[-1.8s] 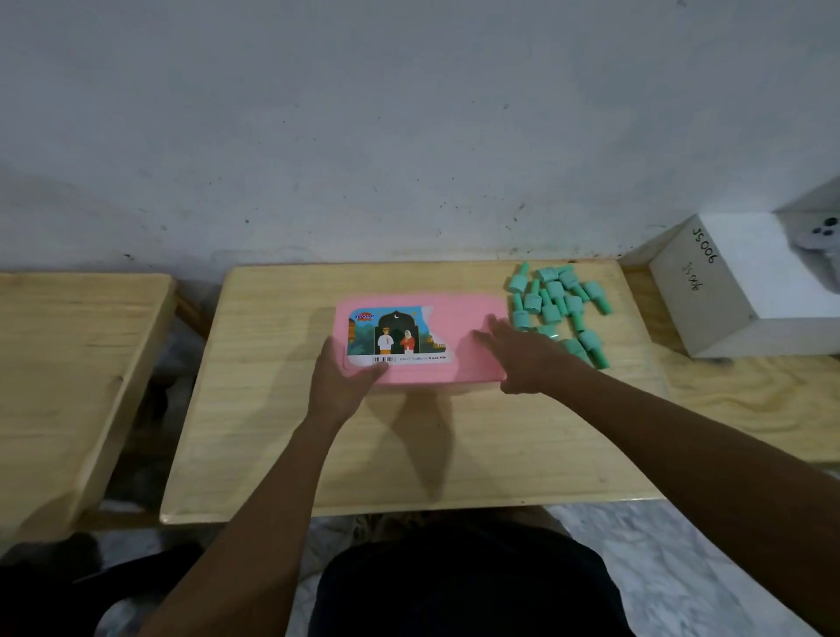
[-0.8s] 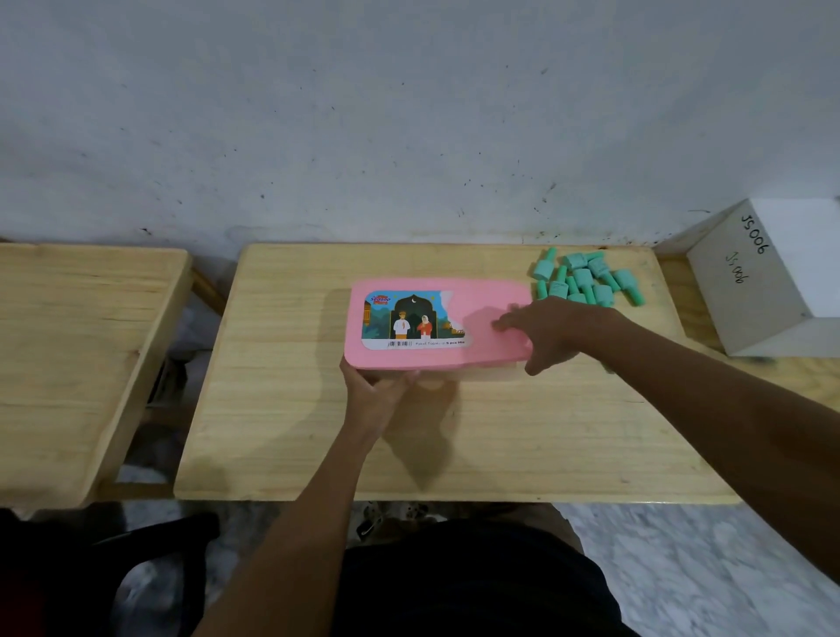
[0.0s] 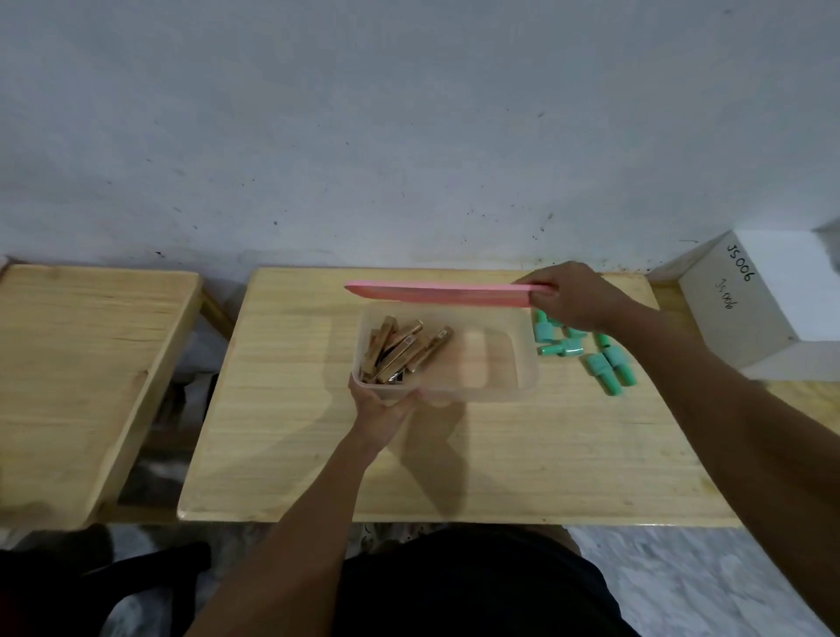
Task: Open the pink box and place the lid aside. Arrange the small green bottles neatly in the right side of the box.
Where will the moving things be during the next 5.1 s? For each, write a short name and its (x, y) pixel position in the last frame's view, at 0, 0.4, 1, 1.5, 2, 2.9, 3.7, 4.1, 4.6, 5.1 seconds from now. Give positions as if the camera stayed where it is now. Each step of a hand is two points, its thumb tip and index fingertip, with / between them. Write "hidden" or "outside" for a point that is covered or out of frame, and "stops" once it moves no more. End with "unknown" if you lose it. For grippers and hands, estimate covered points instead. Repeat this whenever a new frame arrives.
pink lid with picture label: (446, 293) (419, 265) (302, 335) (318, 379) stops
small green bottle: (602, 373) (602, 373) (602, 373) (602, 373) (602, 373) (602, 373) (605, 384) (600, 355) (487, 308) (477, 317)
small green bottle: (619, 364) (619, 364) (619, 364) (619, 364) (619, 364) (619, 364) (624, 359) (637, 344) (543, 318) (507, 323)
left hand: (430, 388)/(364, 363) (339, 304)/(343, 328) (249, 333)/(248, 320) (272, 376)/(257, 360) (363, 346)/(365, 344) (579, 349)/(578, 351) (607, 382)/(606, 374) (610, 342)/(599, 339) (494, 299)/(482, 303) (486, 314)/(475, 316)
right hand: (529, 294)/(512, 286) (454, 277)/(439, 256) (396, 388)/(396, 347) (417, 391)/(400, 383) (421, 341)/(425, 348) (642, 380)/(632, 374) (640, 375)/(635, 374) (665, 354)/(649, 355) (558, 309)/(552, 314) (510, 309)/(519, 320)

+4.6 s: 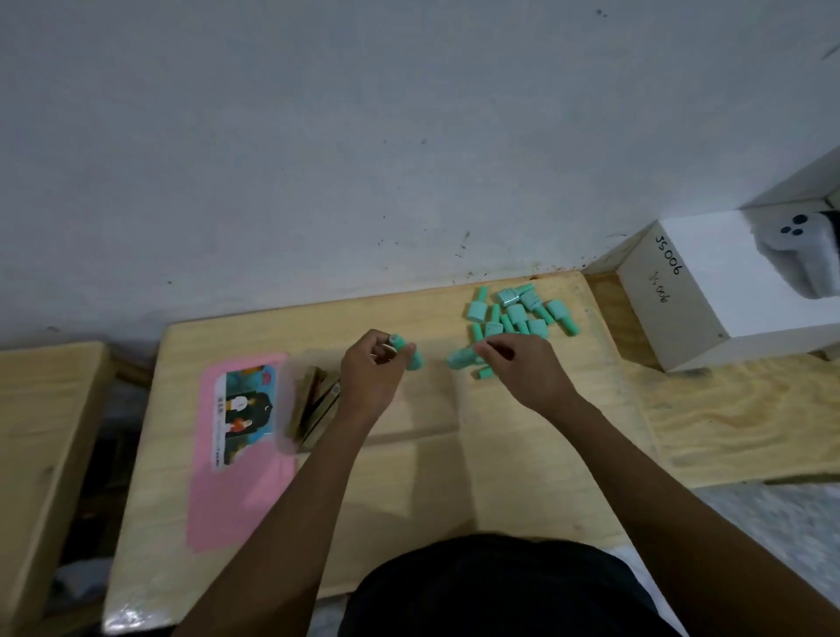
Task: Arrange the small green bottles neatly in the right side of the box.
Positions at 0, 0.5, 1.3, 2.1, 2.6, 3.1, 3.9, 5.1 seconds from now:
small green bottle: (466, 356) (436, 359) (439, 362) (442, 356) stops
small green bottle: (478, 332) (478, 332) (478, 332) (478, 332) (478, 332) (476, 343) (414, 330) (412, 364)
small green bottle: (493, 324) (493, 324) (493, 324) (493, 324) (493, 324) (493, 328) (485, 320) (451, 368)
left hand: (412, 342)/(400, 348) (411, 353)/(400, 357) (424, 359)/(417, 351) (428, 350)/(410, 347) (480, 328)/(460, 332) (481, 330)/(465, 328) (412, 323)/(408, 333) (421, 364)/(412, 375)
right hand: (480, 344)/(477, 346) (437, 342)/(450, 350) (443, 350)/(452, 346) (511, 346)/(516, 343) (527, 343)/(524, 346) (497, 310)/(498, 312) (491, 316)/(496, 324) (443, 371)/(457, 364)

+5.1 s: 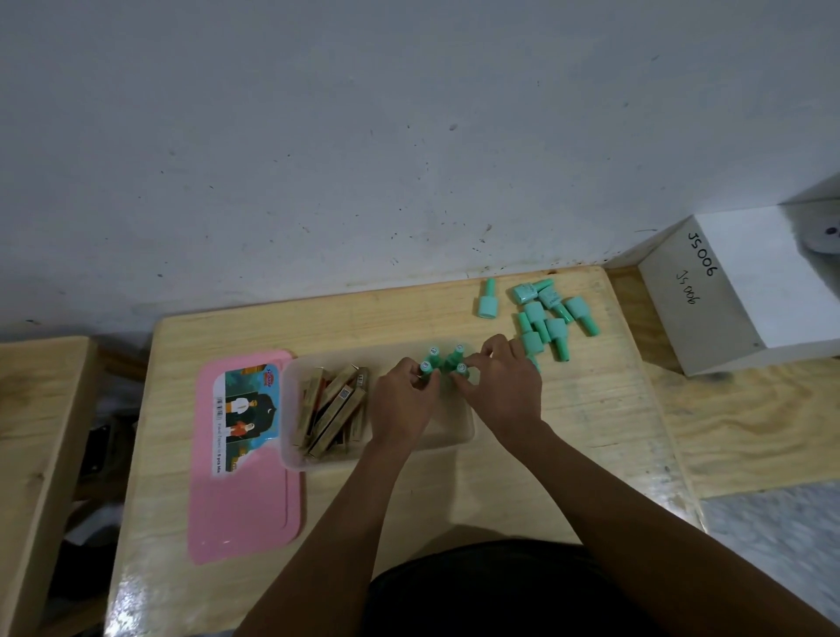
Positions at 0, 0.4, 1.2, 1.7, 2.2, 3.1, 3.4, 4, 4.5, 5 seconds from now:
small green bottle: (488, 301) (488, 301) (488, 301) (488, 301) (490, 293) (445, 321) (423, 347) (421, 394) (433, 388) (437, 383)
small green bottle: (513, 372) (513, 372) (513, 372) (511, 374) (534, 350) (516, 347) (488, 365) (459, 379) stops
left hand: (435, 370)/(426, 380) (441, 371)/(431, 376) (444, 369)/(427, 360) (531, 339)/(521, 321) (502, 295)/(484, 298) (448, 296)/(448, 309) (436, 345)/(441, 354) (430, 395)/(431, 380) (440, 395)/(439, 377) (443, 391)/(443, 374)
right hand: (457, 376)/(472, 368) (457, 370)/(470, 358) (530, 363)/(531, 349) (524, 383)/(517, 362) (543, 354)/(546, 345) (532, 340)/(532, 339) (483, 370)/(491, 365) (463, 394)/(475, 380) (467, 389)/(477, 375) (466, 388)/(478, 374)

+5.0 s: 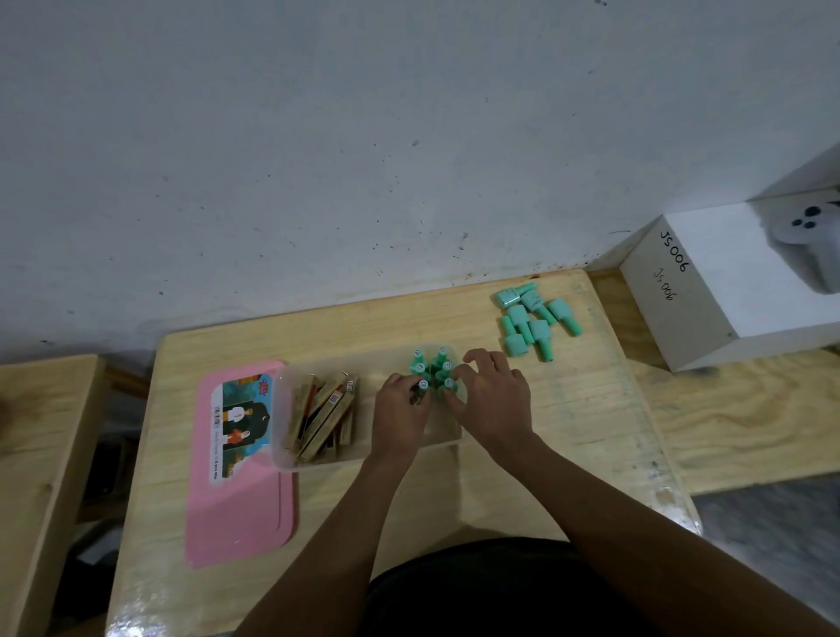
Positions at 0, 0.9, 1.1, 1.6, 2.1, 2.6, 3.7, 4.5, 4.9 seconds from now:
small green bottle: (514, 339) (514, 339) (514, 339) (515, 337) (510, 330) (439, 361) (418, 398) (429, 399) (426, 396)
small green bottle: (542, 336) (542, 336) (542, 336) (541, 337) (554, 337) (493, 355) (451, 396) stops
left hand: (428, 392)/(427, 376) (492, 354)/(484, 354) (518, 320)/(515, 323) (518, 322)/(504, 327) (507, 317)/(516, 325) (444, 333)/(444, 339) (424, 401)/(421, 391) (433, 401)/(430, 390) (439, 389)/(426, 378)
right hand: (450, 389)/(462, 375) (557, 379)/(561, 377) (558, 363)/(559, 358) (545, 349)/(553, 345) (584, 332)/(570, 347) (523, 340)/(519, 364) (453, 397)/(459, 393) (449, 395)/(454, 383) (489, 366)/(490, 359)

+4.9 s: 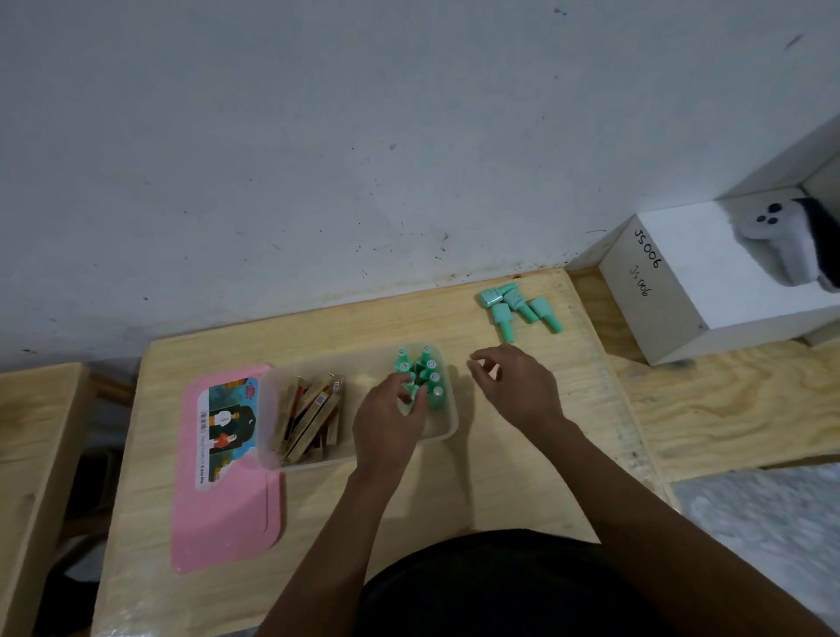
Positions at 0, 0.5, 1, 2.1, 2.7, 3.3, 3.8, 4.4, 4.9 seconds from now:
small green bottle: (495, 296) (495, 296) (499, 292) (414, 348) (400, 410) (410, 410) stops
small green bottle: (543, 311) (543, 311) (545, 312) (474, 380) (439, 408) stops
left hand: (422, 386)/(409, 376) (511, 304)/(503, 293) (502, 294)/(494, 287) (421, 350)/(418, 351) (405, 413)/(398, 409) (417, 412)/(412, 403) (418, 414)/(415, 406) (428, 408)/(417, 393) (519, 343)/(516, 327)
right hand: (470, 362)/(472, 356) (565, 346)/(566, 341) (550, 320)/(556, 313) (486, 364)/(493, 384) (431, 404)/(445, 405) (432, 401)/(440, 393) (433, 402)/(437, 389) (482, 358)/(487, 356) (551, 330)/(551, 330)

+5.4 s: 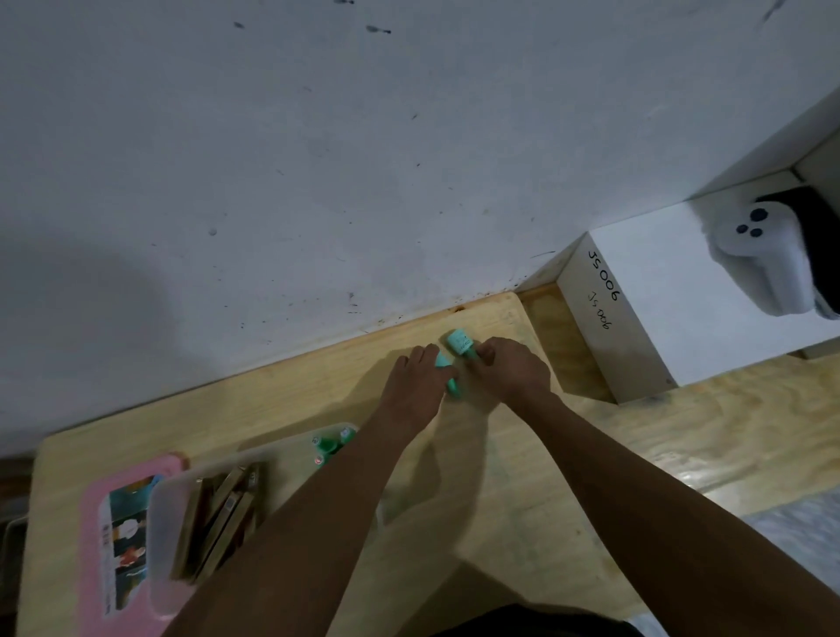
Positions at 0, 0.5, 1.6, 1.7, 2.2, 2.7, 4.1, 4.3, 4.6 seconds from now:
small green bottle: (446, 370) (422, 367) (283, 538) (295, 537) (318, 534) (325, 539) (339, 533) (338, 535) (337, 542)
small green bottle: (463, 345) (472, 362) (351, 535) (351, 531) (355, 523) (355, 527) (356, 528) (356, 530) (359, 535)
left hand: (440, 382)/(453, 366) (426, 365)/(427, 362) (293, 538)/(300, 520) (302, 542)/(307, 513) (324, 541)/(329, 513) (330, 548)/(342, 533) (347, 531)/(351, 523) (345, 535)/(348, 527) (310, 534)/(317, 521)
right hand: (468, 352)/(477, 350) (483, 357)/(487, 353) (355, 531)/(357, 507) (357, 528)/(358, 508) (369, 513)/(365, 505) (375, 511)/(374, 514) (372, 520)/(373, 524) (370, 523)/(368, 523) (369, 503)/(365, 486)

